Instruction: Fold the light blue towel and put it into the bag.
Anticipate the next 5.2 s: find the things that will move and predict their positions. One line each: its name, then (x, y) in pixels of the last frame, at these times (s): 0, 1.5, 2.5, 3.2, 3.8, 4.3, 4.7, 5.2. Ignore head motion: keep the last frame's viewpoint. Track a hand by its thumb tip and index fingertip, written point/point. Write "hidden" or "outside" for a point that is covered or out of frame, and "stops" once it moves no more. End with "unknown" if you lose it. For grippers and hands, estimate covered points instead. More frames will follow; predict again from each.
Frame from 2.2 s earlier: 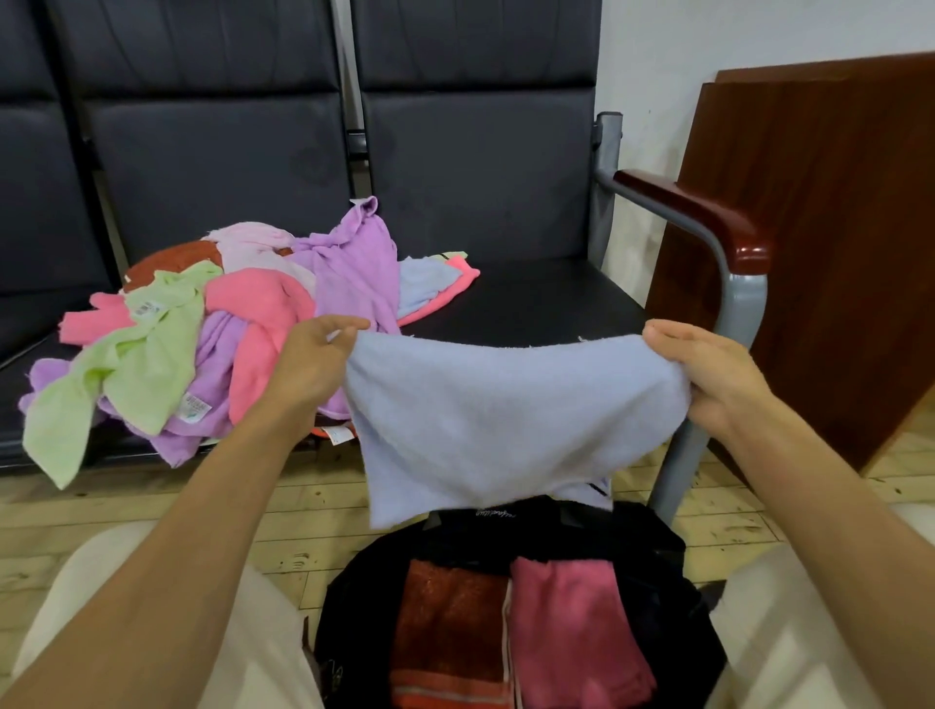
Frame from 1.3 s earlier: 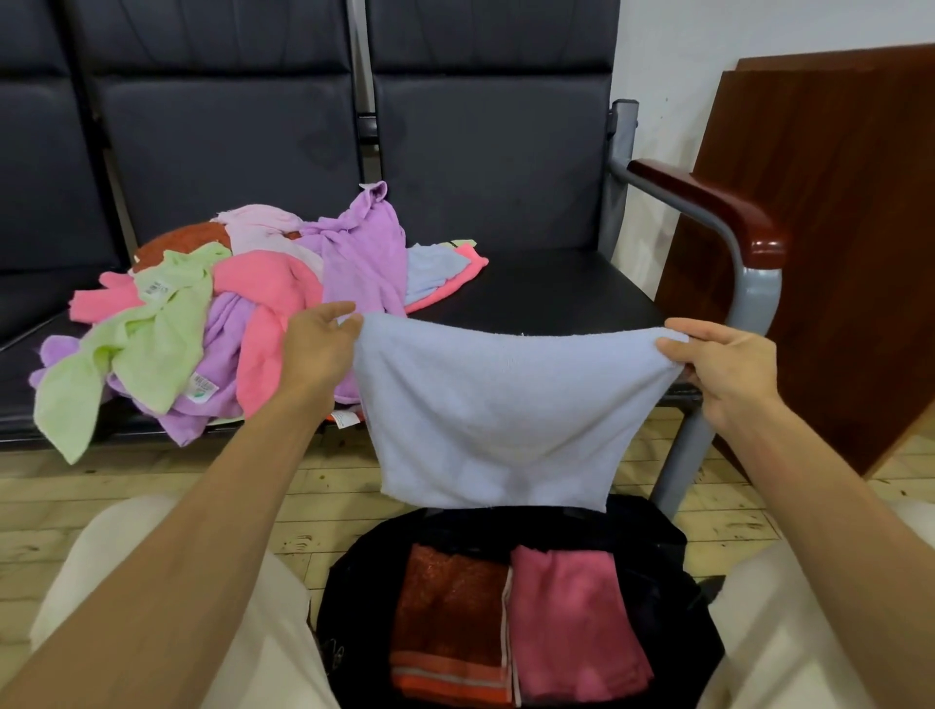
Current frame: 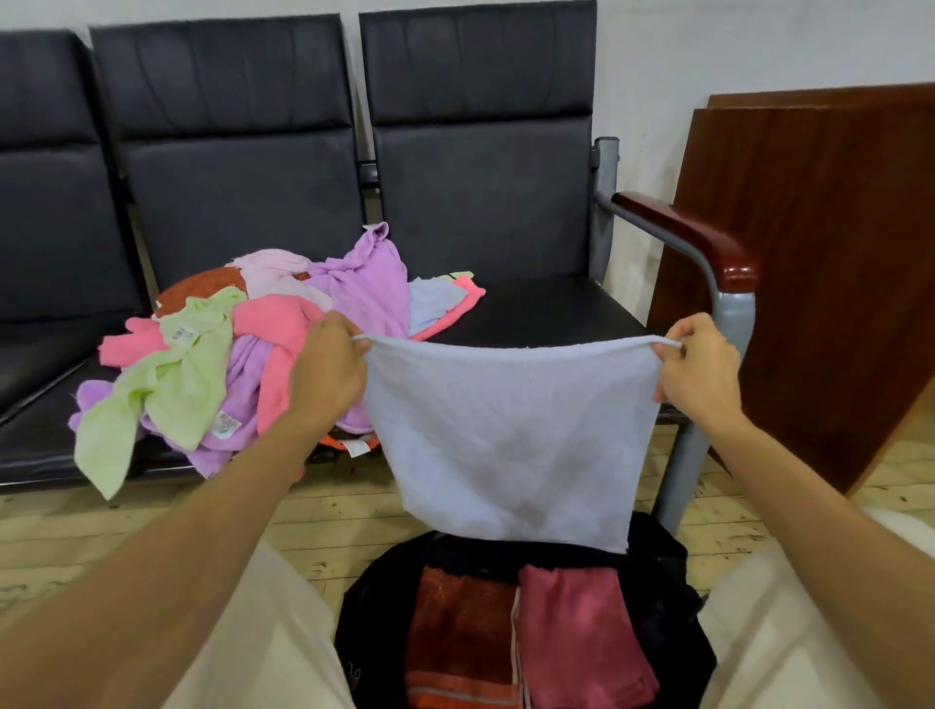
light blue striped towel: (511, 439) (525, 380) (525, 377) (527, 381) (510, 387) (555, 384) (549, 389) (537, 380)
left hand: (360, 332)/(355, 339) (442, 361)/(449, 377) (421, 385)/(420, 398) (440, 385)/(435, 376) (416, 337)/(421, 342) (560, 322)/(558, 333) (591, 361)/(593, 379) (481, 377)/(493, 365)
right hand: (661, 341)/(665, 334) (602, 358)/(588, 359) (634, 366)/(637, 393) (616, 373)/(634, 388) (587, 364)/(590, 369) (596, 370)/(586, 377) (600, 350)/(584, 370) (563, 346)/(561, 357)

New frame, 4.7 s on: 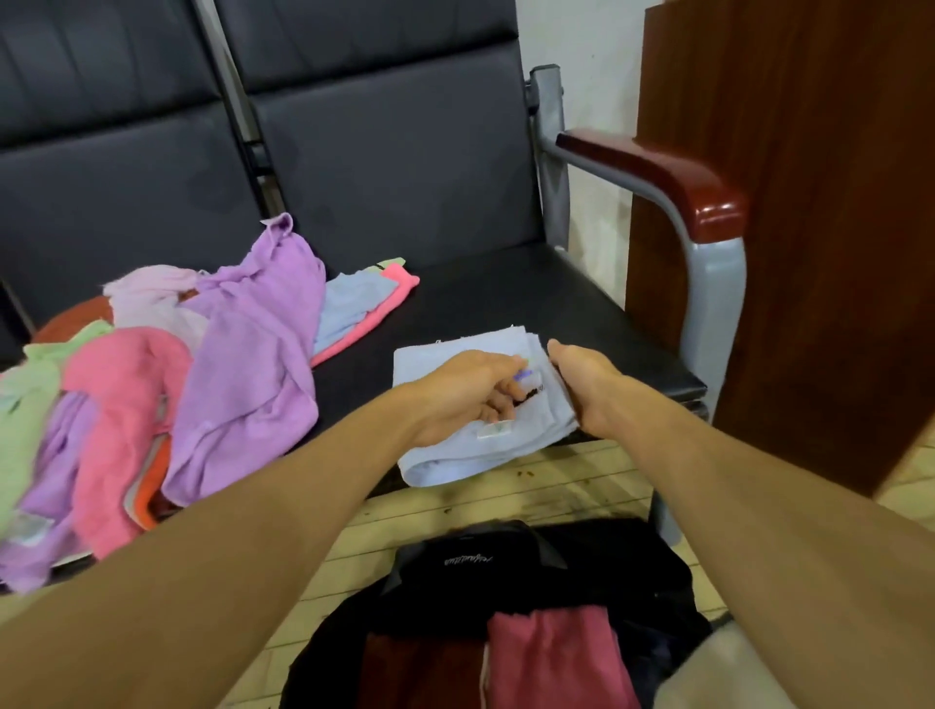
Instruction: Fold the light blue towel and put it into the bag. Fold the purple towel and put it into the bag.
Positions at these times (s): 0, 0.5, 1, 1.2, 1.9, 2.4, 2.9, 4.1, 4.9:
light blue striped towel: (475, 409) (435, 412) (355, 475) (385, 536) (552, 667) (571, 702) outside stops
purple towel: (248, 365) (248, 365) (248, 365) (248, 365) (248, 365) (248, 365) (248, 365) (275, 372) (417, 341)
left hand: (522, 366)/(530, 389) (365, 414)/(380, 395) (354, 459)/(374, 457) (366, 490)/(407, 502) (501, 621)/(486, 606) (523, 676)/(497, 634) (477, 627)/(481, 636) (164, 474)/(165, 455) (321, 391)/(336, 390)
right hand: (543, 343)/(527, 371) (484, 349)/(484, 364) (373, 375)/(351, 377) (420, 443)/(405, 433) (596, 622)/(610, 643) (623, 674)/(629, 676) (597, 631)/(607, 652) (294, 412)/(321, 410) (488, 312)/(470, 316)

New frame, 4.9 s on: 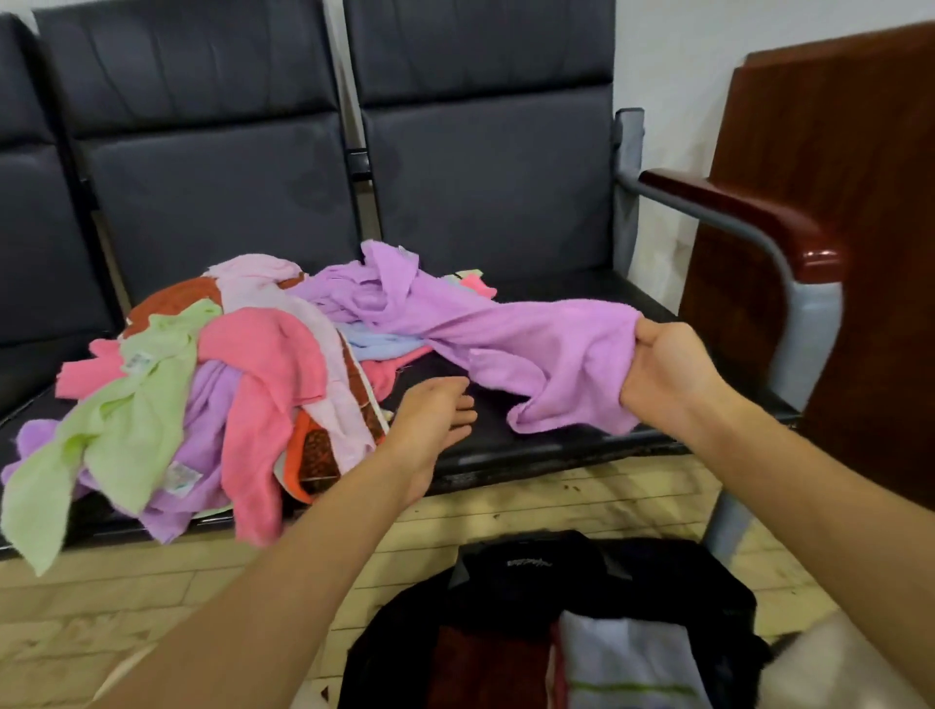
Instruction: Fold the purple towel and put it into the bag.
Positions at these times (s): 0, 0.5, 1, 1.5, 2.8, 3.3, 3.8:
purple towel: (526, 348) (558, 435) (519, 439) (575, 508) (538, 521) (562, 581) (578, 544)
left hand: (464, 382)/(471, 383) (560, 377)/(590, 390) (523, 416)/(539, 401) (515, 372)/(553, 375) (442, 481)/(453, 491) (537, 530)/(550, 551) (449, 450)/(470, 446)
right hand: (624, 326)/(594, 329) (587, 399)/(603, 417) (597, 432)/(586, 469) (596, 420)/(567, 428) (636, 487)/(616, 469) (612, 516)/(589, 520) (729, 372)/(700, 354)

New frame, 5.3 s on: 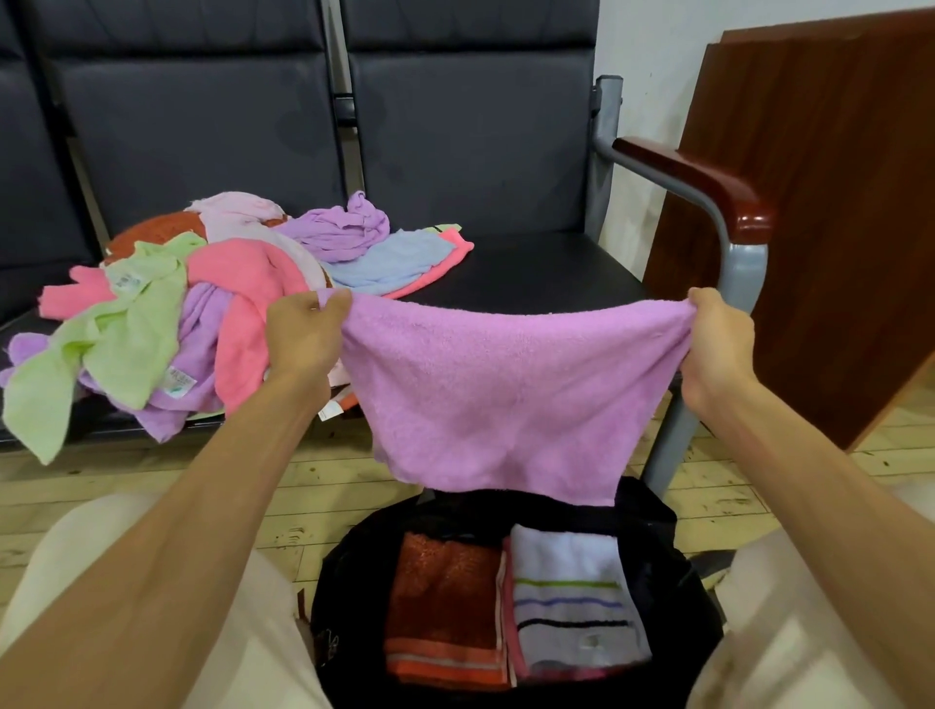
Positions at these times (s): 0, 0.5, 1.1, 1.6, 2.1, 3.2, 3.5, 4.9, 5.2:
purple towel: (508, 395) (495, 421) (494, 407) (517, 388) (516, 331) (509, 317) (513, 335) (516, 332) (530, 340)
left hand: (341, 289)/(341, 313) (336, 291)/(343, 279) (336, 278)/(340, 281) (336, 255)/(351, 270) (394, 250)/(404, 259) (380, 253)/(383, 260) (380, 300)/(386, 304) (417, 311)/(407, 319) (432, 286)/(430, 287)
right hand: (686, 298)/(678, 310) (663, 310)/(664, 295) (655, 316)/(667, 318) (673, 263)/(654, 274) (615, 247)/(606, 265) (609, 224)/(597, 239) (623, 284)/(611, 289) (610, 326)/(632, 335) (603, 329)/(606, 331)

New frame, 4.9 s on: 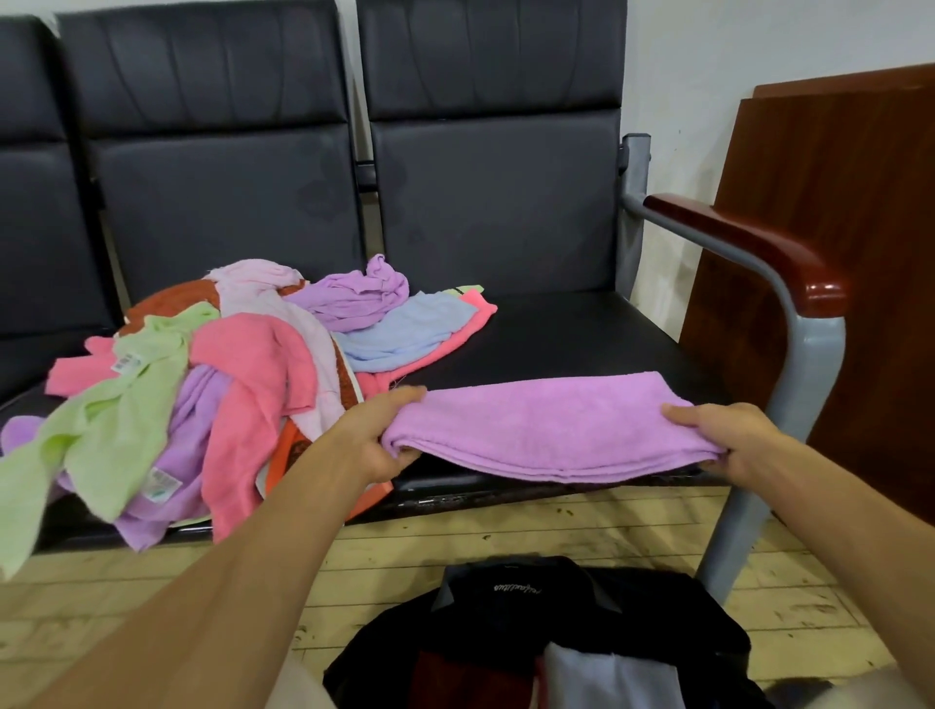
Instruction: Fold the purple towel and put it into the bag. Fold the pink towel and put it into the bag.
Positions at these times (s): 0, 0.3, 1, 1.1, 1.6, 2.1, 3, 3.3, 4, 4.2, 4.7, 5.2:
purple towel: (548, 427) (565, 437) (610, 438) (617, 440) (588, 441) (515, 484) (486, 697) outside outside stops
left hand: (433, 399)/(420, 409) (450, 371)/(448, 370) (658, 419)/(667, 452) (665, 415)/(664, 457) (501, 446)/(523, 437) (492, 486)/(528, 495) (437, 637)/(426, 625) (441, 694)/(425, 669) (450, 652)/(455, 667) (464, 592)/(471, 602) (321, 410)/(336, 403) (195, 395)/(212, 372)
right hand: (659, 412)/(684, 420) (650, 415)/(653, 415) (664, 398)/(639, 414) (667, 384)/(638, 410) (623, 390)/(618, 386) (520, 402)/(507, 403) (544, 670)/(537, 664) outside/(541, 693) (541, 673)/(543, 682) (520, 573)/(515, 577) (376, 422)/(371, 422) (264, 405)/(277, 412)

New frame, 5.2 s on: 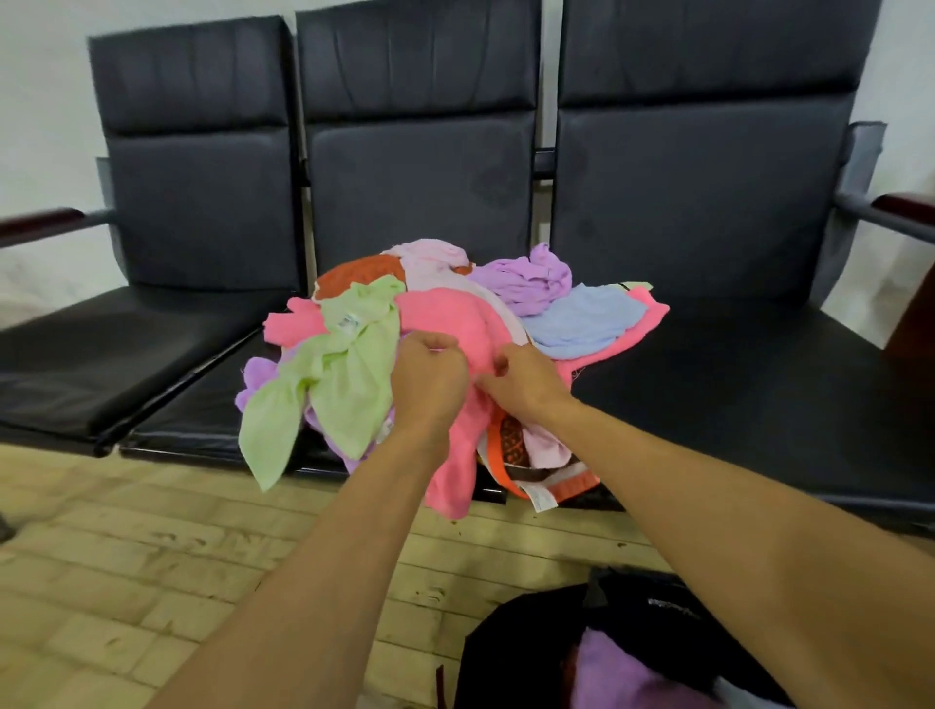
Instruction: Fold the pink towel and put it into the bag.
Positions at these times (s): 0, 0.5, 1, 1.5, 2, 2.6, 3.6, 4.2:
pink towel: (460, 344) (561, 307) (662, 313) (790, 466) (812, 507) (862, 567) (870, 630) (797, 544)
left hand: (446, 360)/(458, 341) (506, 361)/(513, 341) (649, 378)/(661, 374) (759, 452)/(755, 470) (789, 498)/(801, 500) (854, 493)/(895, 512) (788, 427)/(867, 453) (612, 363)/(635, 354)
right hand: (479, 378)/(493, 386) (608, 275)/(601, 279) (873, 248)/(879, 286) outside/(924, 441) (909, 541)/(889, 559) (887, 508)/(893, 527) outside/(930, 512) outside

